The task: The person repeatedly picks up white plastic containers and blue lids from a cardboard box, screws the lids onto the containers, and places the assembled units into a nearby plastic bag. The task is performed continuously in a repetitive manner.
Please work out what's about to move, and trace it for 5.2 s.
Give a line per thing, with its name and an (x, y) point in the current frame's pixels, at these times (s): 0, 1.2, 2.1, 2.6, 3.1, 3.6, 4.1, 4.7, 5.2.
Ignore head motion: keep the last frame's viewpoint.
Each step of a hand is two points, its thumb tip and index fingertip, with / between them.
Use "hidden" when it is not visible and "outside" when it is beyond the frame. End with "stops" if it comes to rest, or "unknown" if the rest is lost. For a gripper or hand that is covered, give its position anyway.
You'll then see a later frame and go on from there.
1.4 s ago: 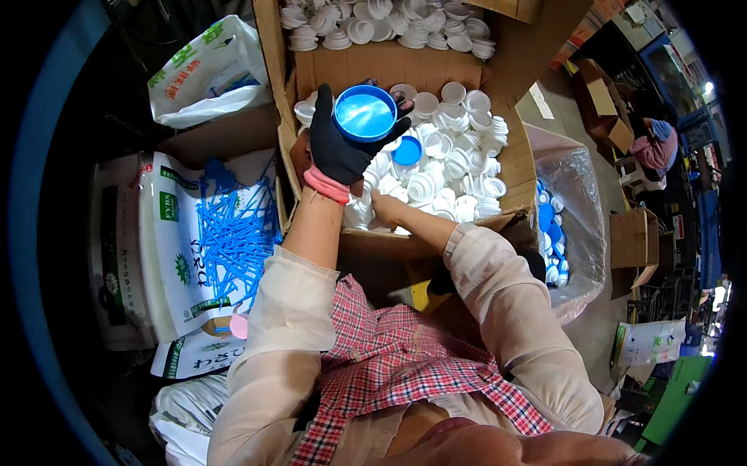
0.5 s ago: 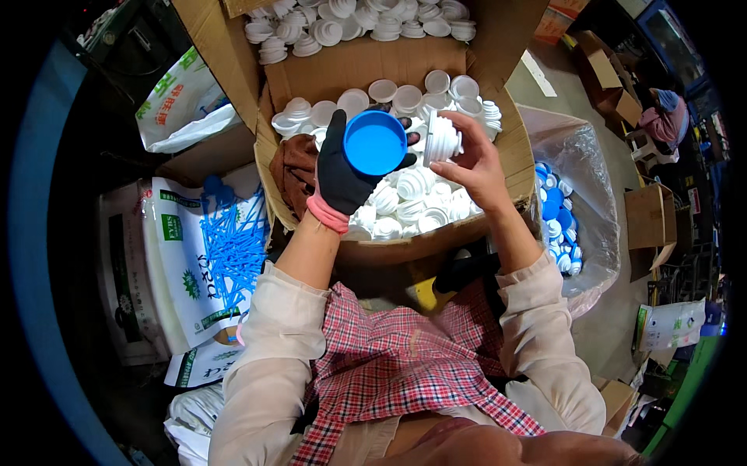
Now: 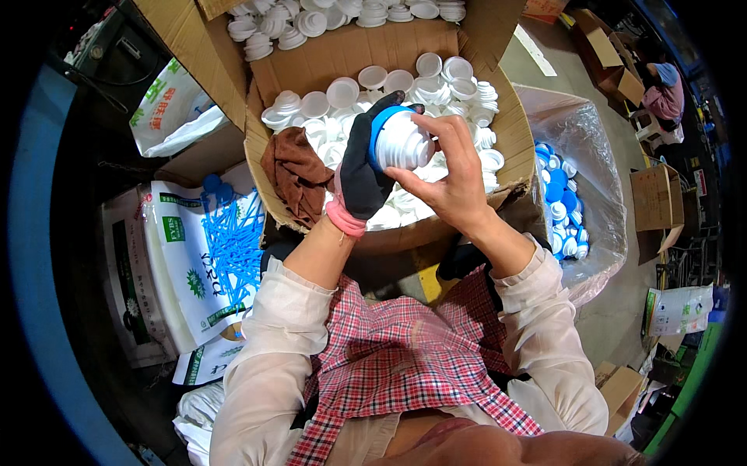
blue plastic lid: (383, 134) (408, 128) (548, 246) hidden hidden hidden hidden hidden hidden
white ribbed plastic container: (405, 142) (415, 139) (550, 239) hidden hidden hidden hidden hidden hidden
blue plastic lid: (385, 134) (385, 134) (385, 134) (385, 134) (388, 141) (327, 123) (301, 119) (365, 136) (384, 140)
left hand: (391, 141)/(398, 110) (405, 156)/(394, 136) (400, 149)/(401, 145) (345, 123)/(354, 111) (320, 110)/(334, 104) (275, 111)/(325, 102) (265, 102)/(313, 79) (349, 119)/(381, 103) (407, 146)/(403, 112)
right hand: (398, 172)/(416, 120) (428, 117)/(420, 119) (548, 236)/(564, 236) (420, 151)/(417, 132) (398, 136)/(408, 122) (389, 93)/(385, 84) (370, 137)/(376, 125) (418, 164)/(410, 119) (414, 170)/(416, 119)

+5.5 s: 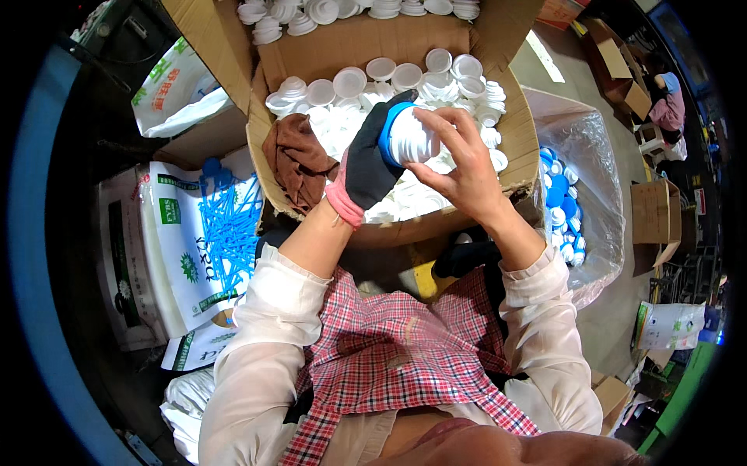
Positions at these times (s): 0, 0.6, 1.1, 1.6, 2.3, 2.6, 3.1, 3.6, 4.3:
blue plastic lid: (393, 134) (403, 124) (424, 130) (570, 215) hidden hidden hidden hidden hidden
white ribbed plastic container: (414, 136) (418, 141) (433, 144) (575, 210) hidden hidden hidden hidden hidden
left hand: (422, 157)/(413, 106) (415, 144)/(418, 104) (413, 156)/(398, 128) (406, 141)/(410, 136) (398, 148)/(397, 138) (390, 158)/(388, 136) (190, 180)/(185, 180) (239, 171)/(218, 151) (207, 184)/(210, 183)
right hand: (416, 166)/(419, 116) (430, 133)/(424, 106) (452, 96)/(434, 121) (566, 206)/(582, 200) (556, 224)/(559, 219) (476, 189)/(474, 171) (369, 241)/(363, 219) (389, 251)/(380, 228) (385, 247)/(375, 224)

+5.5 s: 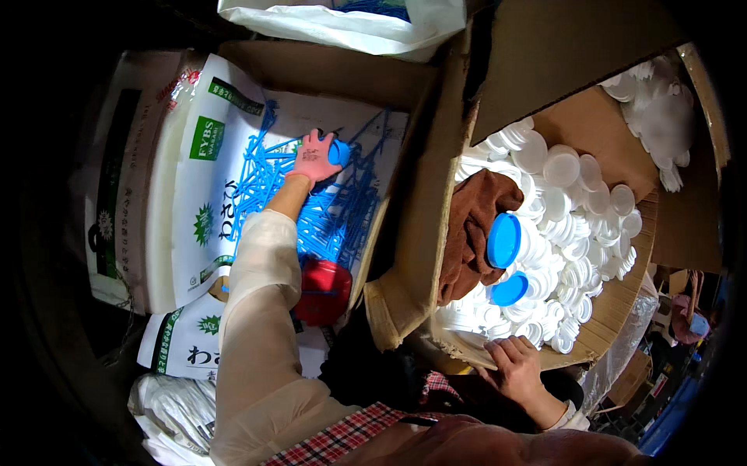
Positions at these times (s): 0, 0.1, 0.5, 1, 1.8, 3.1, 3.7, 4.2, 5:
blue plastic lid: hidden hidden (348, 168) (505, 319) stops
blue plastic lid: (337, 153) (341, 155) (338, 181) (561, 244) (581, 275) (575, 297) (604, 295) (606, 324) (602, 330)
white ribbed plastic container: hidden hidden hidden hidden hidden hidden (615, 373) (633, 359) (610, 361)
left hand: (336, 166)/(329, 132) (341, 173)/(338, 137) (375, 208)/(348, 134) (574, 301)/(577, 234) (606, 298)/(605, 274) (580, 324)/(606, 260) (631, 283)/(640, 279) (644, 311)/(646, 317) unknown
right hand: (482, 370)/(491, 348) (481, 370)/(490, 349) (474, 367)/(486, 348) (542, 297)/(543, 283) (598, 295)/(602, 289) (574, 371)/(585, 368) (601, 388)/(627, 361) (628, 377)/(646, 337) (592, 382)/(625, 339)

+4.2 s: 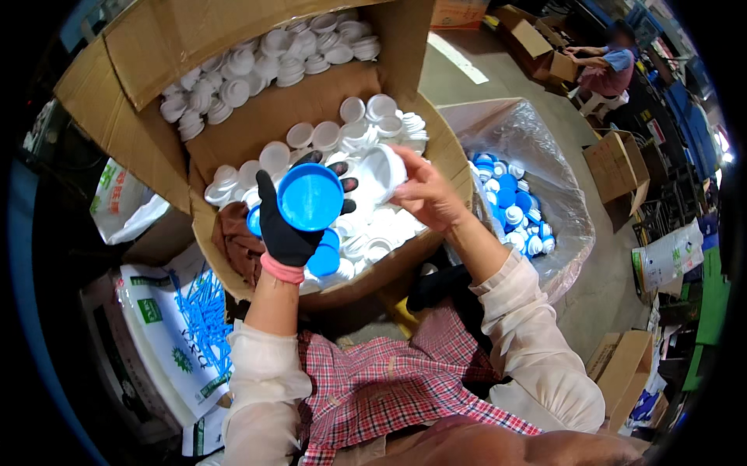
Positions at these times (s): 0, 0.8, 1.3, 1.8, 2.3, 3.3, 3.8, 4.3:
white ribbed plastic container: (382, 174) (359, 201) (359, 199) (359, 200) (360, 200) (364, 195) (344, 202) (337, 202)
right hand: (394, 185)/(378, 150) (360, 229)/(353, 178) (360, 233)/(355, 178) (360, 232)/(357, 178) (362, 231)/(359, 177) (367, 224)/(366, 172) (354, 233)/(348, 181) (353, 228)/(338, 185)

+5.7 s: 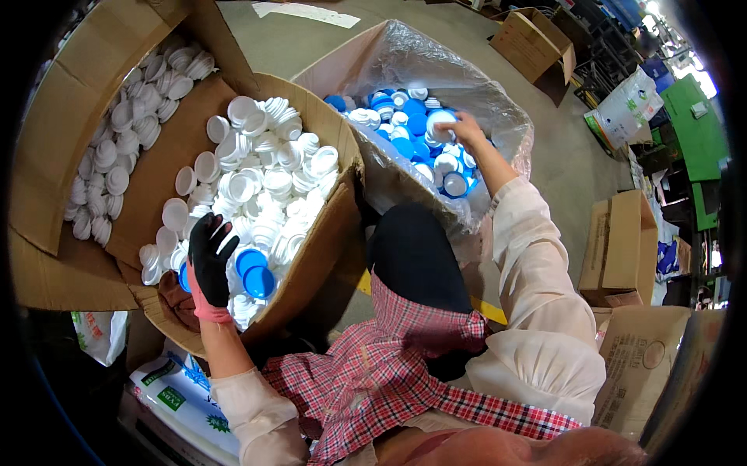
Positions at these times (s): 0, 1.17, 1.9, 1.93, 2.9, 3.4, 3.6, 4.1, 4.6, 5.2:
red zippered pouch: hidden hidden (255, 402) (255, 402) (244, 382) (253, 433) (302, 402) (299, 395) (305, 392) (297, 394)
smartphone: hidden hidden hidden hidden (244, 368) (243, 421) (293, 400) (286, 401) (291, 404) (293, 400)
left hand: (206, 236)/(209, 216) (242, 243)/(227, 238) (162, 321)/(152, 317) (175, 335)/(166, 332) (244, 396)/(242, 399) (262, 450)/(244, 441) (316, 428)/(298, 421) (309, 431)/(292, 421) (320, 436)/(305, 427) (295, 436)/(287, 424)
right hand: (432, 124)/(446, 116) (336, 145)/(332, 139) (263, 315)/(250, 312) (261, 315)/(248, 312) (277, 341)/(263, 341) (264, 422)/(240, 421) (312, 394)/(293, 389) (311, 394)/(290, 390) (309, 397)/(295, 392) (308, 389)/(293, 384)

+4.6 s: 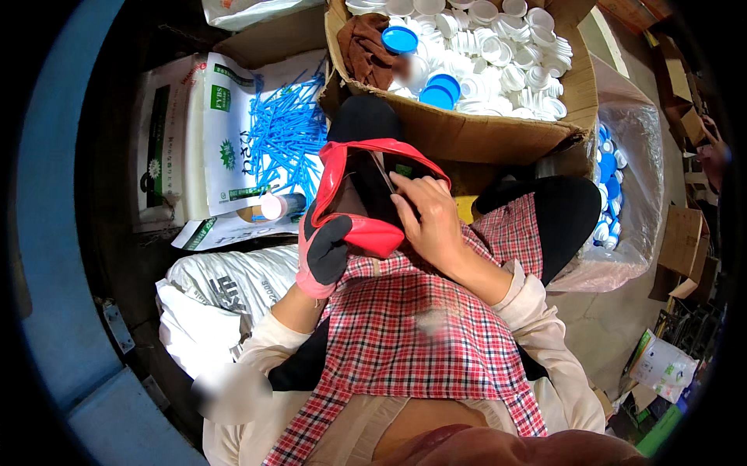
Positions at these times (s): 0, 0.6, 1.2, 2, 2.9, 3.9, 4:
blue plastic lid: (435, 98) (435, 98) (435, 98) (435, 98) (452, 37) stops
red zippered pouch: (376, 198) (375, 190) (377, 188) (310, 203) hidden hidden hidden
smartphone: (373, 186) (393, 183) (394, 184) hidden hidden hidden hidden
left hand: (340, 241)/(349, 218) (354, 208)/(357, 193) (354, 207)/(354, 179) (311, 160)/(305, 155) outside/(473, 5) outside outside
right hand: (397, 200)/(395, 181) (421, 190)/(419, 171) (424, 188)/(420, 172) (461, 153)/(459, 144) (507, 40)/(502, 36) (557, 46)/(537, 19) (558, 47)/(536, 23)

